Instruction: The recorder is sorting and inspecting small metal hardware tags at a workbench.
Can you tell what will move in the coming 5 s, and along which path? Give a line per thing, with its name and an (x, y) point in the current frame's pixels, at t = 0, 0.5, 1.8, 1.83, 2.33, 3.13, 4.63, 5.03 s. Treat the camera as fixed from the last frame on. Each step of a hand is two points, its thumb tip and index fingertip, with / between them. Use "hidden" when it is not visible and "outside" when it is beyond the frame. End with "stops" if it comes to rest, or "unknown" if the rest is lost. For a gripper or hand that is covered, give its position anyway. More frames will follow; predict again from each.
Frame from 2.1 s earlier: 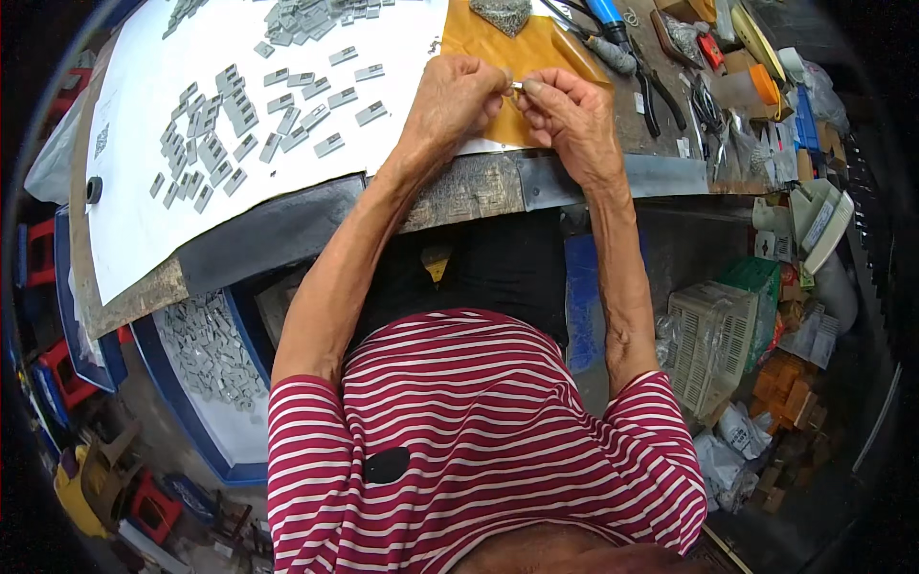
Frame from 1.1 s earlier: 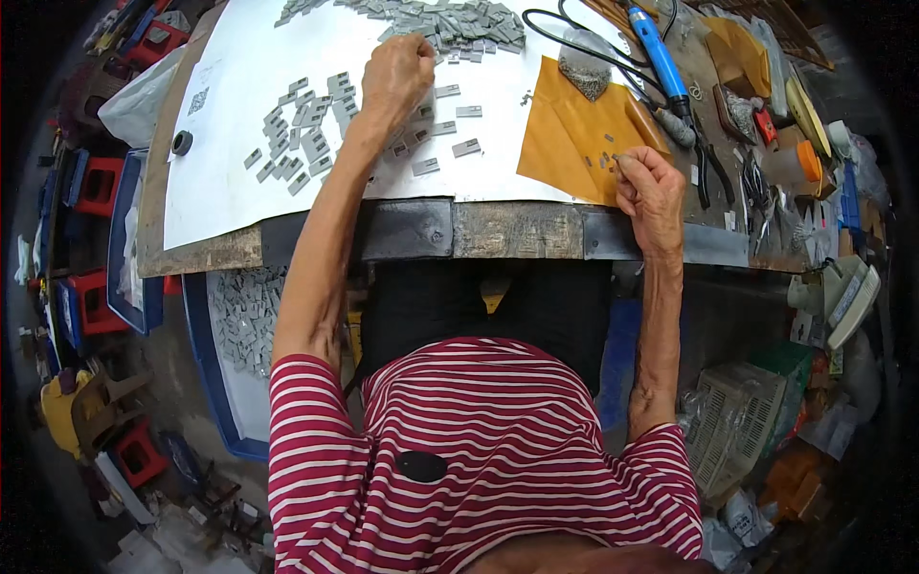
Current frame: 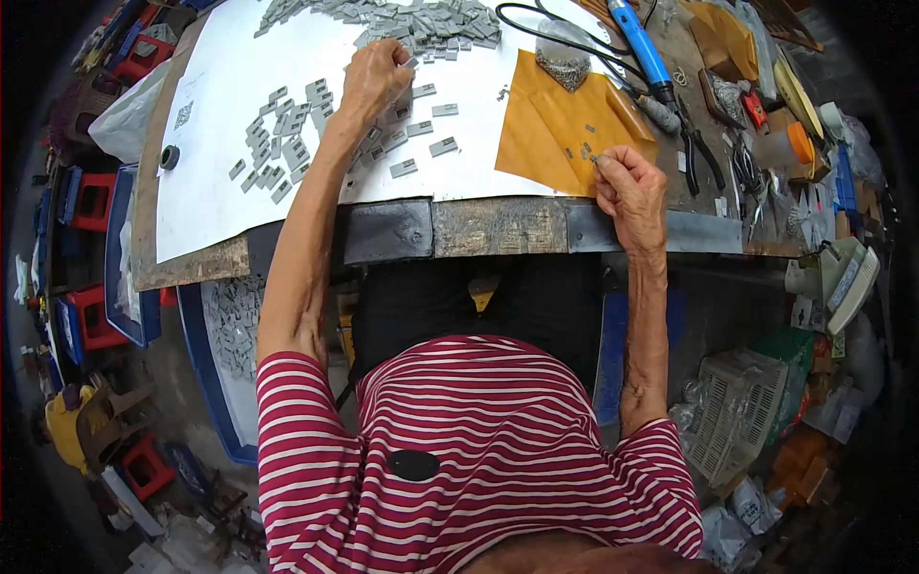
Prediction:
gray rectangular tag: (408, 65) (520, 107) (559, 148) (559, 148) (558, 152) (562, 148) (460, 81) (453, 85)
left hand: (407, 75)/(400, 65) (525, 112)/(527, 96) (554, 138)/(557, 136) (554, 138)/(556, 136) (553, 139)/(555, 139) (554, 136)/(557, 134) (455, 79)/(449, 74) (446, 86)/(442, 77)
right hand: (603, 158)/(601, 164) (590, 154)/(588, 158) (572, 146)/(574, 154) (573, 145)/(574, 153) (569, 147)/(567, 148) (576, 145)/(571, 145) (599, 150)/(596, 147) (590, 155)/(594, 156)

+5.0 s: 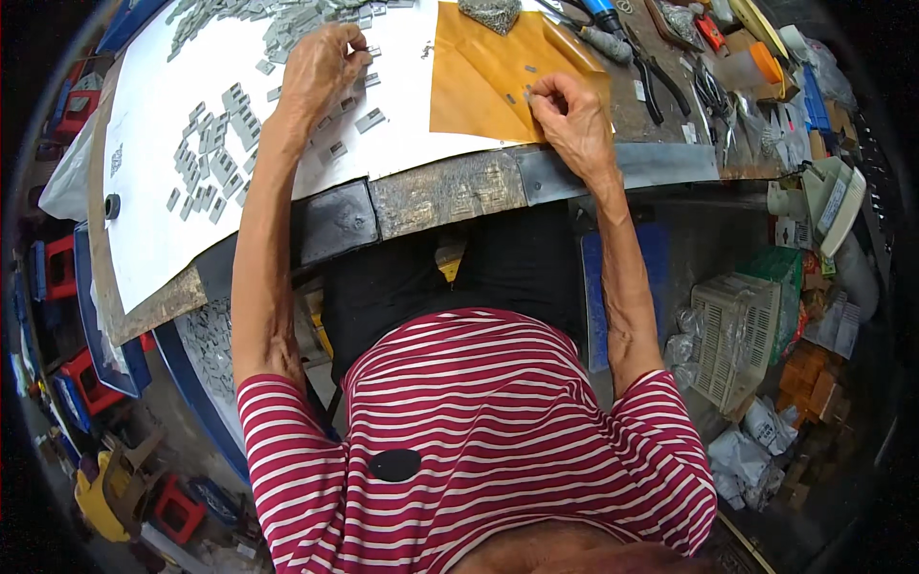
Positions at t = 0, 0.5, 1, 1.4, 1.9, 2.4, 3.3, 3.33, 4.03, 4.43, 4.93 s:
gray rectangular tag: (369, 53) (353, 60) (337, 67) stops
left hand: (366, 56)/(360, 48) (359, 56)/(354, 47) (322, 40)/(329, 25) (350, 32)/(339, 23) (338, 26)/(332, 24) (352, 19)/(362, 5) (480, 93)/(489, 85) (480, 93)/(489, 86) (483, 95)/(488, 87) (495, 103)/(506, 89) (475, 85)/(477, 83)
right hand: (536, 98)/(541, 98) (538, 97)/(543, 96) (546, 88)/(549, 93) (552, 91)/(547, 83) (556, 92)/(548, 78) (560, 86)/(547, 76) (540, 83)/(538, 80) (539, 83)/(538, 81) (521, 92)/(518, 87) stops

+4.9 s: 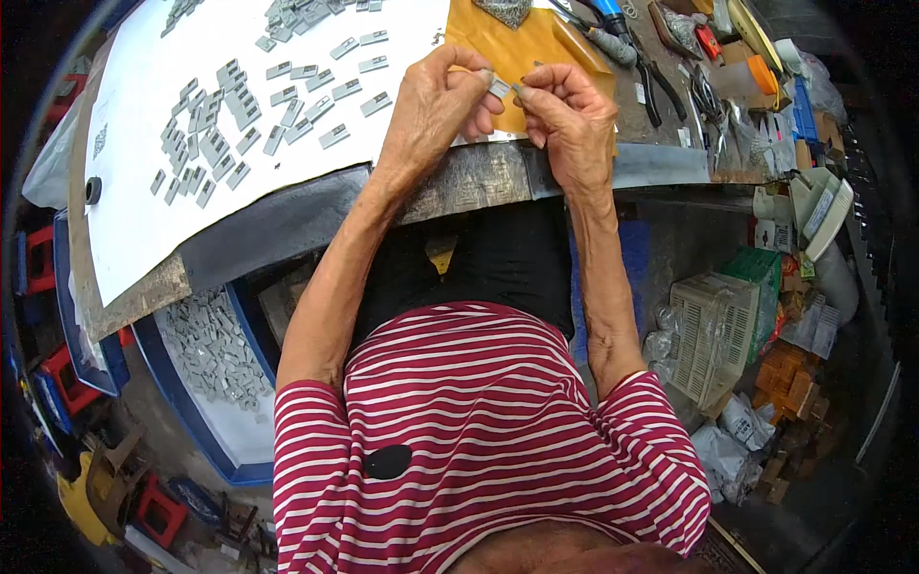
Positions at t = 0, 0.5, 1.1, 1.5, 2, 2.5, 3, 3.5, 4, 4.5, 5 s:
gray rectangular tag: (497, 86) (501, 91) (502, 91) (505, 91) (513, 89) (512, 93) (512, 94) (507, 88) (344, 29) hidden hidden
left hand: (489, 76)/(489, 74) (493, 79)/(491, 79) (492, 79)/(491, 80) (493, 86)/(496, 79) (501, 98)/(499, 80) (500, 101)/(497, 87) (502, 102)/(499, 87) (496, 97)/(493, 82) (347, 32)/(339, 28) (325, 45)/(320, 38) outside/(320, 7)
right hand: (527, 88)/(527, 82) (517, 89)/(518, 85) (513, 88)/(507, 89) (516, 87)/(508, 87) (535, 83)/(520, 83) (527, 90)/(516, 85) (529, 88)/(518, 91) (530, 83)/(517, 83) (539, 85)/(523, 81) (532, 90)/(519, 86) (537, 93)/(522, 90)

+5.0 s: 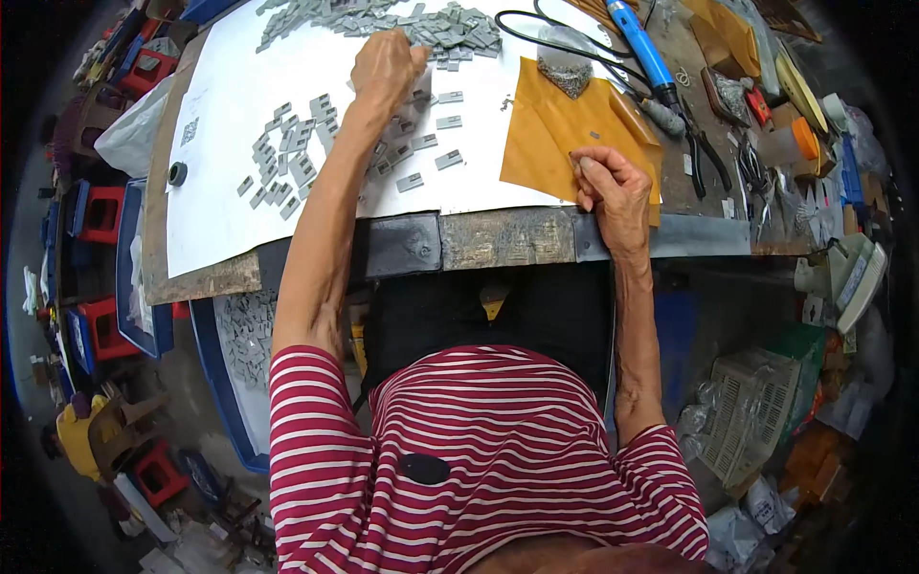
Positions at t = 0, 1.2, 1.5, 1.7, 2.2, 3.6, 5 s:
gray rectangular tag: hidden (530, 118) (547, 138) (544, 139) hidden (545, 164) (545, 157)
small metal clip: hidden hidden hidden (573, 147) (574, 147) (576, 147) (571, 167)
left hand: (424, 51)/(402, 57) (531, 127)/(528, 116) (543, 145)/(543, 122) (542, 149)/(547, 129) (607, 499)/(660, 492) (551, 178)/(548, 148) (551, 175)/(543, 143)
right hand: (587, 161)/(575, 157) (579, 159)/(585, 159) (587, 154)/(592, 155) (589, 148)/(591, 153) (585, 149)/(586, 141) (586, 146)/(579, 156) (578, 161)/(572, 165)

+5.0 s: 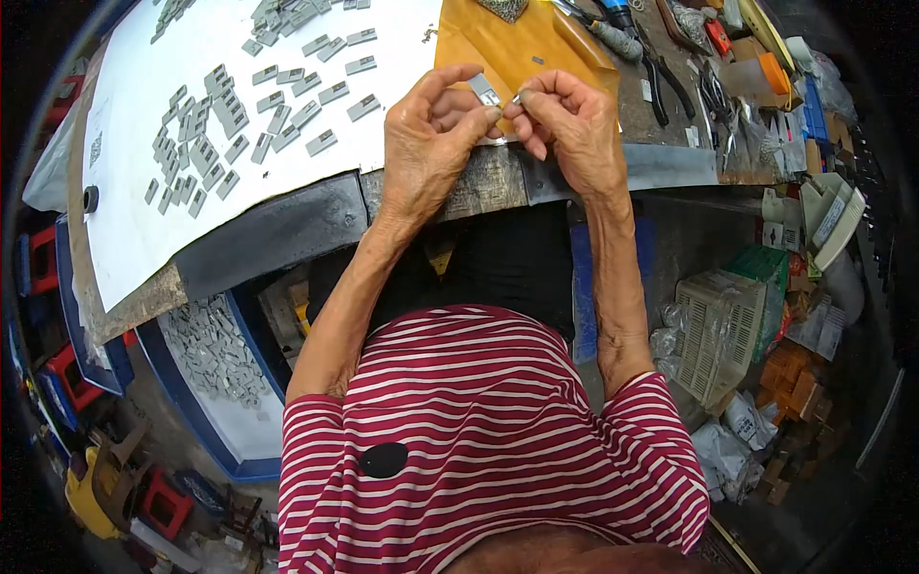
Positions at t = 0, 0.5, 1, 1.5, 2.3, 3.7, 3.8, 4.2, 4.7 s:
gray rectangular tag: (484, 90) (482, 97) (487, 104) (493, 107) (509, 116) (496, 115) (497, 116) (461, 90) (321, 32)
left hand: (493, 110)/(480, 75) (476, 101)/(471, 80) (479, 105)/(477, 88) (486, 108)/(485, 92) (499, 115)/(503, 100) (492, 131)/(480, 109) (493, 131)/(483, 112) (458, 101)/(443, 84) (316, 28)/(310, 22)
right hand: (525, 92)/(518, 97) (520, 105)/(509, 96) (509, 113)/(508, 102) (512, 112)/(510, 101) (524, 115)/(519, 115) (515, 101)/(508, 103) (518, 102)/(511, 104) (516, 81)/(496, 83) (538, 102)/(522, 100)

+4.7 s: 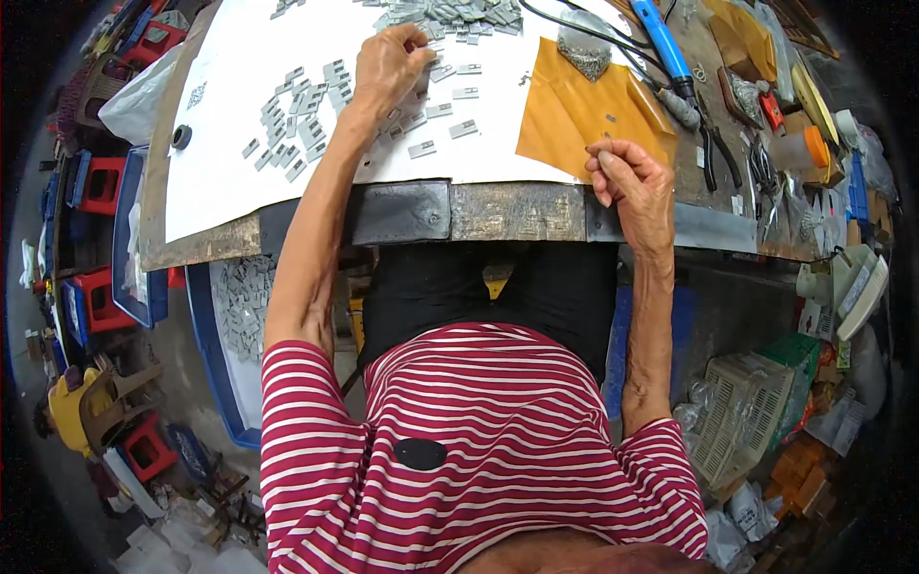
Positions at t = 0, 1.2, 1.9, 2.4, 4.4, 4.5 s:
left hand: (430, 52)/(424, 45) (423, 63)/(425, 58) (459, 78)/(470, 73) (450, 23)/(462, 9) (554, 143)/(561, 130) (555, 147)/(562, 132)
right hand: (606, 153)/(593, 150) (598, 177)/(585, 175) (596, 180)/(585, 177) (596, 181)/(583, 177) (620, 107)/(623, 111) (621, 107)/(623, 112)

